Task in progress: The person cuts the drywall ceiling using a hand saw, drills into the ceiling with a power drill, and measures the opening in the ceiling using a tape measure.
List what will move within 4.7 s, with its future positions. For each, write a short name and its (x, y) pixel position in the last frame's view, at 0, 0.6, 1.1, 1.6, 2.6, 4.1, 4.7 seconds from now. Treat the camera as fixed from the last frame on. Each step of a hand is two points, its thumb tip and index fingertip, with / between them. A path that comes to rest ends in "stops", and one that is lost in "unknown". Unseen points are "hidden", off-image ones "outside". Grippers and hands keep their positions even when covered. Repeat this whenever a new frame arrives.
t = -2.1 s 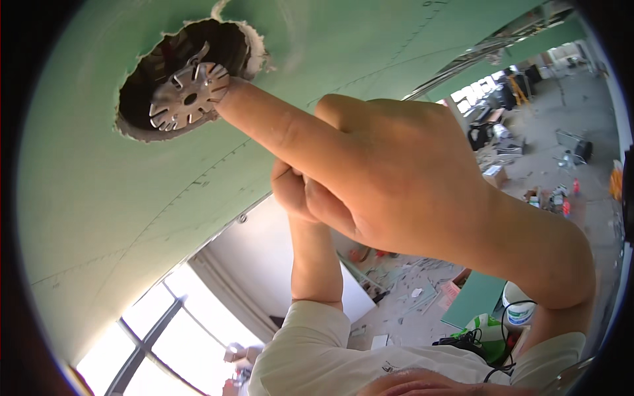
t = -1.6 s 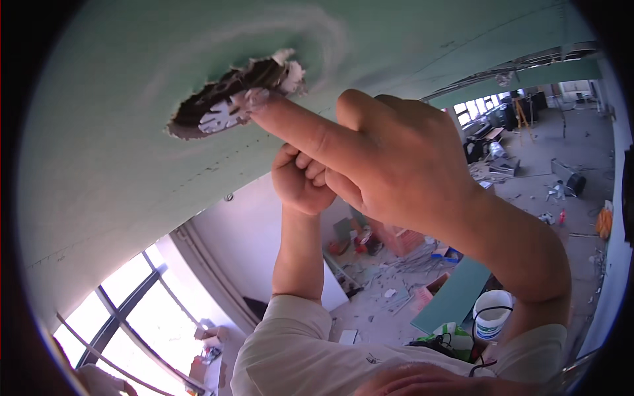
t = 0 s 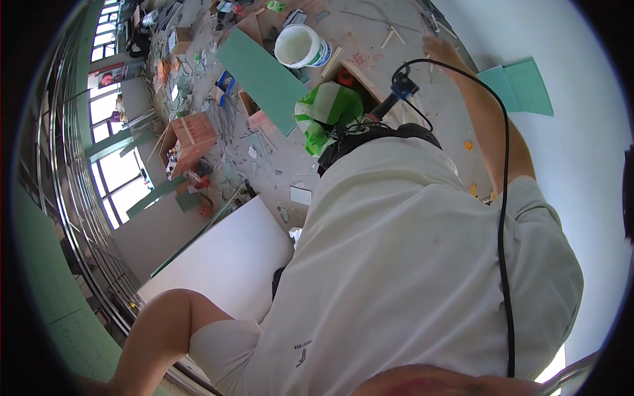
right hand: (418, 50)/(418, 48) (330, 117)/(326, 110) (341, 119)/(338, 113) (340, 117)/(336, 111) (379, 90)/(376, 86) (201, 100)/(186, 82) (227, 79)/(223, 70)

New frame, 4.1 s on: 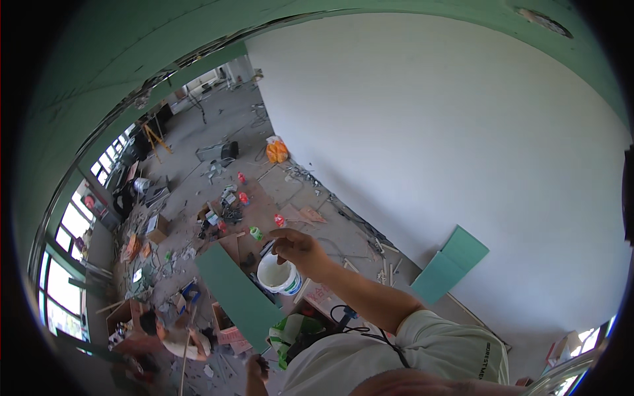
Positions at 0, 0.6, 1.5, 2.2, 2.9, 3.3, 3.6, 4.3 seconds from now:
hand saw with yellow handle: hidden hidden hidden hidden (232, 339) (334, 217) (480, 136) (502, 138)
left hand: (246, 351)/(250, 355) (105, 355)/(111, 349) (154, 347)/(157, 345) (228, 369)/(215, 364) (224, 330)/(224, 336) (314, 188)/(323, 208) (491, 118)/(482, 143) (519, 102)/(509, 130)
right hand: (280, 253)/(270, 236) (268, 261)/(262, 255) (265, 286)/(261, 282) (277, 286)/(273, 281) (288, 282)/(281, 272) (353, 250)/(349, 220) (456, 198)/(462, 171) (478, 199)/(489, 165)

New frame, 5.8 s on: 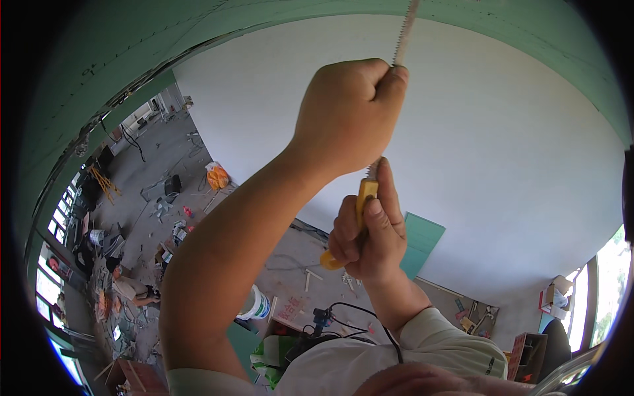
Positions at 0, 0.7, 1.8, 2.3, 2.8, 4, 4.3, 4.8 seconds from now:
hand saw with yellow handle: (385, 134) (328, 177) (271, 231) (347, 199) (416, 177) (373, 127) (369, 114) (373, 120)
left hand: (401, 81)/(386, 112) (328, 153)/(305, 174) unknown
right hand: (376, 205)/(382, 159) (327, 235)/(305, 211) (290, 265)/(280, 245) (351, 255)/(347, 231) (404, 254)/(416, 217) (405, 201)/(414, 180) (397, 195)/(399, 168) (387, 200)/(390, 174)

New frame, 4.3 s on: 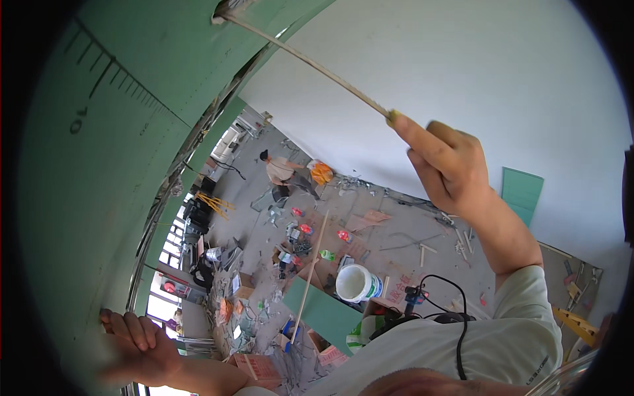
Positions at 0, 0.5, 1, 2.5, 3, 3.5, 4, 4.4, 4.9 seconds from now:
hand saw with yellow handle: (347, 85) (356, 88) (330, 75) (308, 22) (324, 19) (364, 29) (343, 29) (347, 37) (342, 29)
left hand: (106, 386)/(104, 310) (113, 391)/(106, 310) (118, 388)/(109, 318) (103, 343)/(106, 327) (99, 383)/(106, 327) (92, 363)/(106, 322) (93, 363)/(105, 322) (100, 371)/(104, 322) (97, 357)/(102, 323)
right hand: (419, 152)/(396, 124) (409, 160)/(390, 134) (387, 145)/(369, 106) (371, 76)/(340, 40) (387, 71)/(360, 41) (405, 65)/(381, 38) (398, 72)/(365, 34) (402, 94)/(375, 57) (388, 69)/(354, 37)

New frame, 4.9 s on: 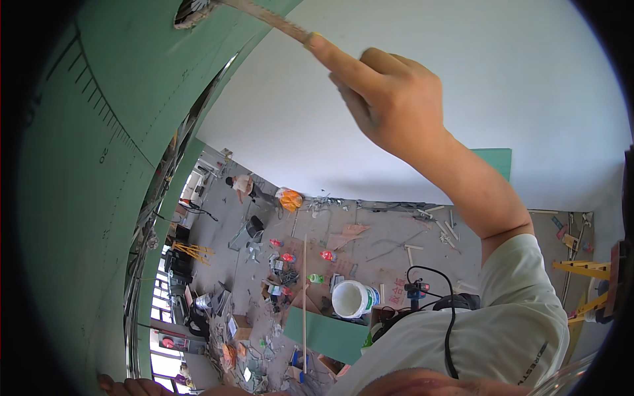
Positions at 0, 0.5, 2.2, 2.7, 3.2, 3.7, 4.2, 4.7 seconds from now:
hand saw with yellow handle: (297, 34) (294, 11) (412, 73) (394, 75) (363, 116) (295, 170) (273, 183) (277, 172)
right hand: (346, 67)/(310, 38) (359, 52)/(325, 29) (443, 154)/(437, 118) (420, 147)/(411, 104) (389, 198)/(367, 150) (365, 216)/(329, 192) (397, 188)/(350, 173) (375, 197)/(309, 185)

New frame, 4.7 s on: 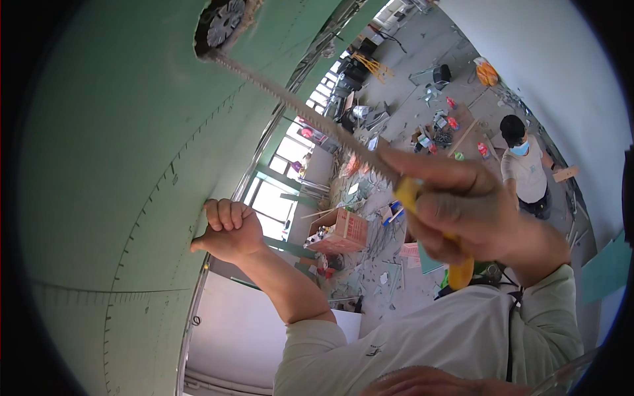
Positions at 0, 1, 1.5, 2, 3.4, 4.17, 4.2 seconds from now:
hand saw with yellow handle: (347, 141) (346, 152) (353, 152) (329, 174) (346, 171) (338, 180) (332, 195)
left hand: (185, 249)/(209, 224) (170, 278)/(200, 215) (168, 276)/(200, 217) (169, 270)/(201, 216) (177, 268)/(206, 213) stops
right hand: (412, 208)/(374, 159) (405, 183)/(344, 163) (397, 182)/(345, 162) (377, 193)/(308, 172) (443, 240)/(378, 188) (445, 253)/(372, 204) (436, 260)/(360, 215)

